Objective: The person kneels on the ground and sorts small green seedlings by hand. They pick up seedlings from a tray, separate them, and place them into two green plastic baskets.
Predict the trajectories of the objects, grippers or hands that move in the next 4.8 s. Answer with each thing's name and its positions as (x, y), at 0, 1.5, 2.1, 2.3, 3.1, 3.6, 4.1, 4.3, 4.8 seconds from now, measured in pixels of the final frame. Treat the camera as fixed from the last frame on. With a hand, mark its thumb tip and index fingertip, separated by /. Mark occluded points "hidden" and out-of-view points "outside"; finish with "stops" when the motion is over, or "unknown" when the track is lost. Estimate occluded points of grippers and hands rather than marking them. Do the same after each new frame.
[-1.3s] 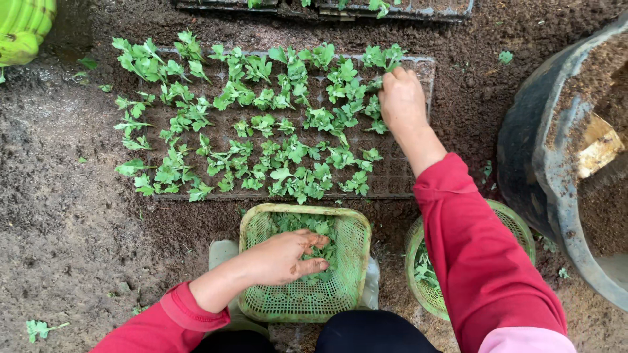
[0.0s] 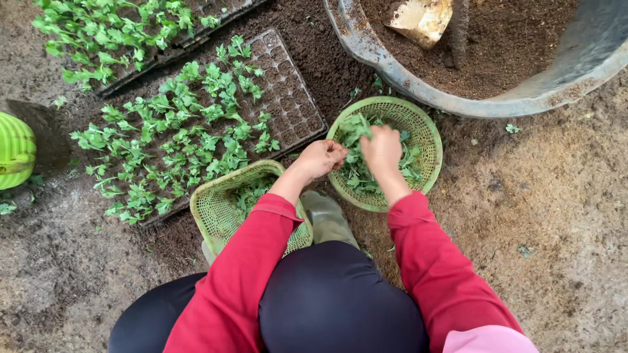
bunch of green seedlings: (357, 130) (366, 145) (353, 144) (338, 146) (202, 169) (200, 157) (191, 126) (190, 127) (203, 125)
small green seedling: hidden hidden hidden hidden hidden hidden (253, 68) (254, 80) (235, 81)
left hand: (346, 152)/(343, 156) (376, 138)/(376, 132) (359, 139)/(361, 126) (334, 137)/(336, 123) (197, 139)/(199, 134) (190, 137)/(198, 128) (172, 104)/(187, 105) (174, 104)/(189, 104) (197, 112)/(200, 109)
right hand: (364, 140)/(371, 138) (367, 159)/(375, 140) (365, 146)/(378, 128) (385, 139)/(399, 126) (243, 182)/(244, 190) (206, 152)/(203, 148) (254, 76)/(255, 72) (266, 83)/(262, 75) (236, 72)/(232, 67)

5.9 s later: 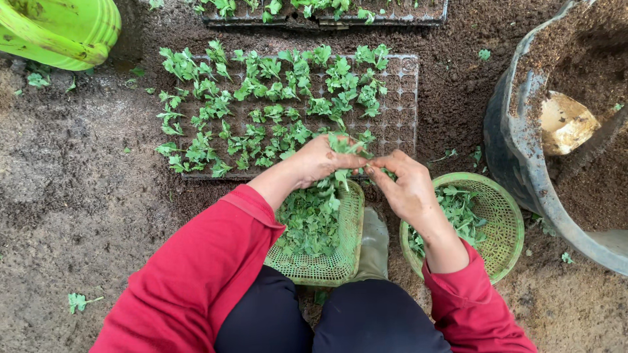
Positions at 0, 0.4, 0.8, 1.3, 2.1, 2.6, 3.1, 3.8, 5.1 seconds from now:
bunch of green seedlings: (341, 159) (311, 169) (329, 165) (314, 179) (318, 156) (328, 173) (330, 189) (307, 167) (316, 181)
small green seedling: hidden (382, 154) (377, 152) (399, 114) (369, 109) (369, 109) (369, 109) hidden hidden
small green seedling: hidden hidden hidden hidden hidden hidden (369, 202) hidden (395, 158)
left hand: (370, 162)/(365, 157) (338, 158)/(334, 162) (348, 152)/(344, 146) (332, 185)/(323, 180) (334, 138)/(331, 140) (355, 175)/(356, 172) (350, 200)/(348, 195) (332, 145)/(334, 156) (331, 191)/(321, 184)
right hand: (375, 164)/(369, 165) (404, 157)/(399, 158) (367, 154)/(367, 151) (395, 112)/(398, 114) (329, 173)/(337, 159) (358, 179)/(353, 178) (377, 201)/(373, 203) (376, 130)/(379, 131) (397, 159)/(396, 154)

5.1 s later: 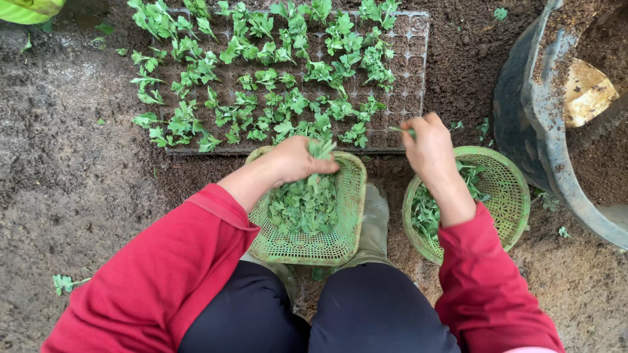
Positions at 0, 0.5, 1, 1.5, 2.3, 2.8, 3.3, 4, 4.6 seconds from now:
bunch of green seedlings: (320, 157) (322, 144) (340, 141) (322, 140) (307, 141) (320, 139) (336, 134) (336, 112) (292, 111)
small green seedling: (404, 131) (376, 106) hidden hidden hidden hidden hidden hidden hidden
small green seedling: hidden hidden hidden (348, 133) (398, 126) (379, 127) hidden hidden hidden
left hand: (337, 168)/(325, 161) (365, 137)/(354, 153) (348, 155)/(342, 138) (344, 149)/(342, 145) (337, 137)/(334, 143) (348, 131)/(346, 135) (356, 151)/(351, 131) (355, 125)/(345, 103) (300, 121)/(280, 89)
right hand: (407, 133)/(406, 128) (383, 122)/(386, 120) (349, 127)/(348, 124) (357, 146)/(356, 141) (398, 139)/(399, 136) (380, 139)/(382, 135) (352, 124)/(352, 118) (359, 136)/(361, 128) (344, 193)/(333, 181)

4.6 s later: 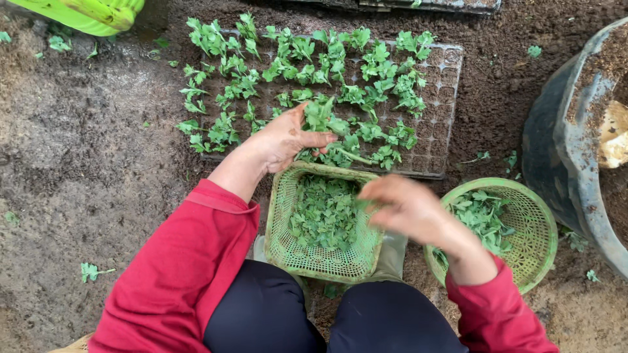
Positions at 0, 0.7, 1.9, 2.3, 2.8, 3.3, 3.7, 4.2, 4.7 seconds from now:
bunch of green seedlings: (326, 129) (345, 110) (372, 126) (362, 127) (348, 134) (355, 121) (361, 130) (340, 173) (356, 120)
small green seedling: (351, 155) (470, 43) (433, 39) stops
small green seedling: hidden hidden hidden (394, 153) (437, 159) (404, 131) (409, 146) (462, 83) (454, 79)
left hand: (334, 139)/(316, 108) (358, 101)/(354, 113) (389, 132)/(396, 137) (384, 116)/(385, 124) (364, 156)/(364, 142) (387, 127)/(385, 134) (392, 149)/(385, 137) (340, 194)/(343, 170) (368, 130)/(376, 122)
right hand: (370, 211)/(360, 198) (455, 55)/(461, 53) (383, 148)/(387, 140) (411, 152)/(404, 148) (437, 164)/(430, 155) (407, 136)/(403, 129) (398, 146)/(400, 144) (462, 81)/(462, 81) (432, 73)/(435, 73)

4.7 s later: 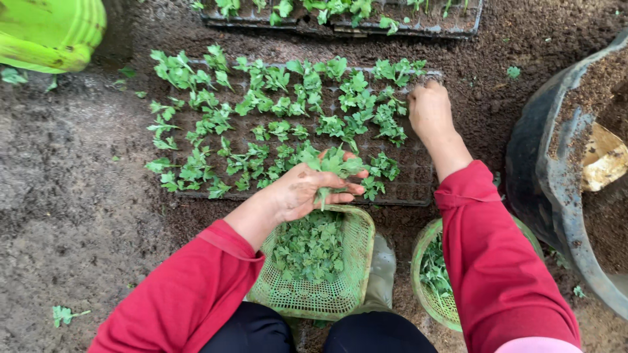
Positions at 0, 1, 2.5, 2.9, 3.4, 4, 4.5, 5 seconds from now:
bunch of green seedlings: (334, 169) (347, 180) (343, 153) (347, 160) (324, 161) (328, 160) (354, 178) (374, 212)
small green seedling: (432, 111) (416, 102) stops
small green seedling: hidden hidden hidden hidden (362, 177) (436, 124) (415, 129) (415, 129)
left hand: (347, 181)/(355, 168) (391, 196)/(370, 163) (352, 157)/(351, 150) (366, 169)/(363, 162) (338, 170)/(337, 163) (350, 173)/(353, 154) (360, 198)/(366, 173) (375, 225)/(375, 221)
right hand: (412, 100)/(416, 99) (379, 200)/(382, 190) (409, 122)/(414, 120) (372, 178)/(375, 171) (377, 235)/(373, 226) (423, 140)/(426, 138) (387, 168)/(396, 147) (385, 231)/(383, 219)

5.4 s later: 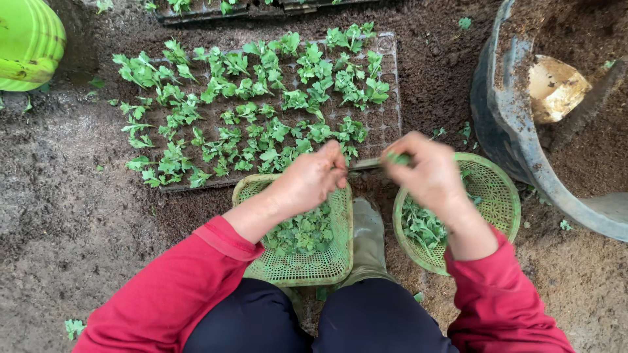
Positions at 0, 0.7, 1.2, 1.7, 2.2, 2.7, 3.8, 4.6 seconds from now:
bunch of green seedlings: hidden hidden (442, 204) (442, 204) (451, 199) (481, 209) (450, 207) (351, 150)
small green seedling: (394, 159) (373, 119) hidden hidden hidden hidden hidden hidden
left hand: (342, 168)/(343, 177) (336, 210)/(336, 194) (349, 224)/(349, 202) (448, 216)/(441, 214) (454, 202)/(453, 199) (526, 249)/(498, 209) (477, 213)/(464, 213) (386, 184)/(375, 173)
right hand: (386, 164)/(389, 158) (376, 120)/(374, 115) (433, 136)/(434, 115) (487, 224)/(486, 221) (474, 222)/(487, 212) (499, 235)/(512, 222) (498, 248)/(507, 237) (403, 240)/(412, 238)

